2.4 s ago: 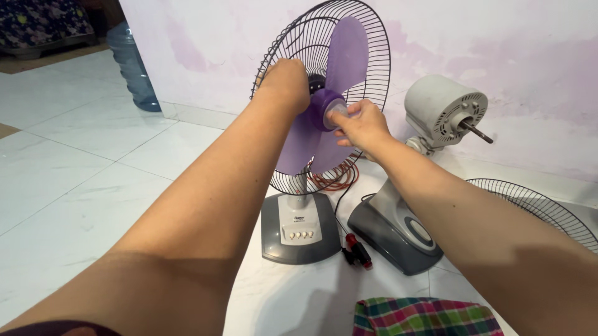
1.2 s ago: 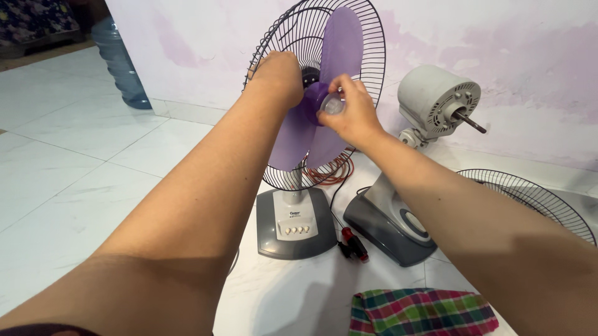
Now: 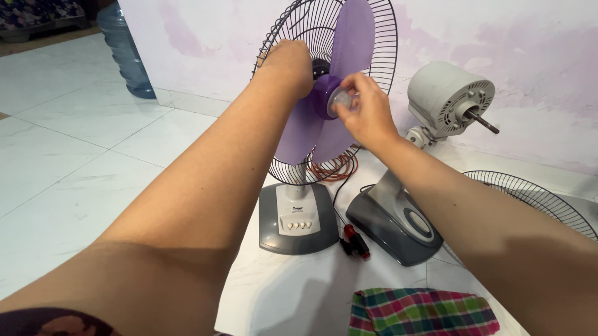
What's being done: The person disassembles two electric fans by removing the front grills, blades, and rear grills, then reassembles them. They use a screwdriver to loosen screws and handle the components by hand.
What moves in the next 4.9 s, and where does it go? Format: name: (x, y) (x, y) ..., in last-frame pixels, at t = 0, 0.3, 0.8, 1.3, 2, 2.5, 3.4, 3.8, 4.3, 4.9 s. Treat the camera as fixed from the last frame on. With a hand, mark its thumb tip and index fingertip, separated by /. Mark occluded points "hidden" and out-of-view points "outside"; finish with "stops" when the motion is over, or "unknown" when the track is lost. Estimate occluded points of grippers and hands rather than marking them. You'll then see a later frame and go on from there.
left hand: (248, 22)/(253, 12) (250, 34)/(258, 22) (255, 32)/(265, 23) (252, 26)/(263, 12) (257, 32)/(262, 22) (250, 24)/(255, 16) (261, 31)/(274, 21) (263, 29)/(272, 20) (263, 38)/(278, 29) (255, 20)/(258, 12)
right hand: (339, 69)/(366, 50) (345, 62)/(367, 45) (352, 64)/(380, 51) (359, 67)/(386, 48) (353, 59)/(376, 46) (359, 68)/(381, 56) (364, 66)/(384, 53) (355, 70)/(377, 60) (352, 75)/(380, 59) (356, 78)/(378, 62)

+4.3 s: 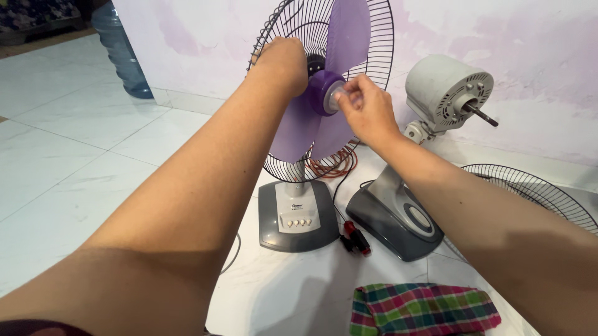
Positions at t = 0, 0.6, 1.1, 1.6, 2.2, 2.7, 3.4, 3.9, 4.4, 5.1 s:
translucent white fan blade cap: (335, 97) (336, 92) (337, 93) (340, 92) (342, 91) (341, 93) (344, 88) (341, 87) (343, 91) (342, 93)
left hand: (251, 28)/(266, 18) (243, 10)/(245, 1) (244, 16)/(255, 4) (245, 6)/outside (252, 9)/outside (253, 11)/(262, 2) (246, 13)/(257, 1) (246, 16)/(259, 4) (248, 20)/(260, 10) (246, 16)/(252, 9)
right hand: (346, 65)/(374, 46) (350, 67)/(372, 49) (357, 60)/(378, 45) (368, 55)/(381, 38) (357, 56)/(380, 39) (339, 64)/(368, 44) (357, 57)/(380, 40) (357, 55)/(380, 40) (343, 62)/(372, 45) (335, 66)/(357, 51)

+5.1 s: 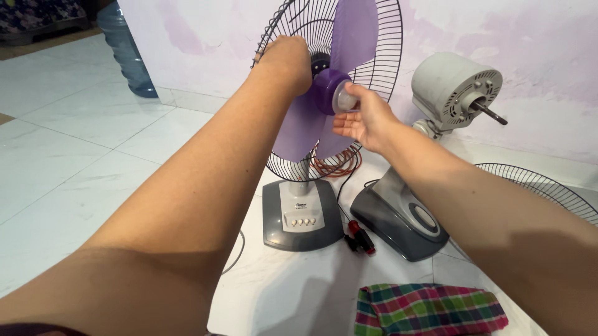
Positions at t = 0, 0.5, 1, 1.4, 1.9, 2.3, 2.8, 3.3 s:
translucent white fan blade cap: (346, 97) (355, 107) (445, 126) (597, 302) outside hidden hidden hidden
left hand: (251, 21)/(257, 14) (254, 36)/(272, 26) (372, 7)/outside (552, 189)/(570, 164) outside (576, 252)/(582, 237) (528, 184)/(550, 160) (394, 1)/outside
right hand: (339, 71)/(361, 56) (352, 73)/(373, 58) (440, 86)/(482, 59) (580, 257)/outside outside outside (530, 265)/outside (422, 113)/(508, 84)

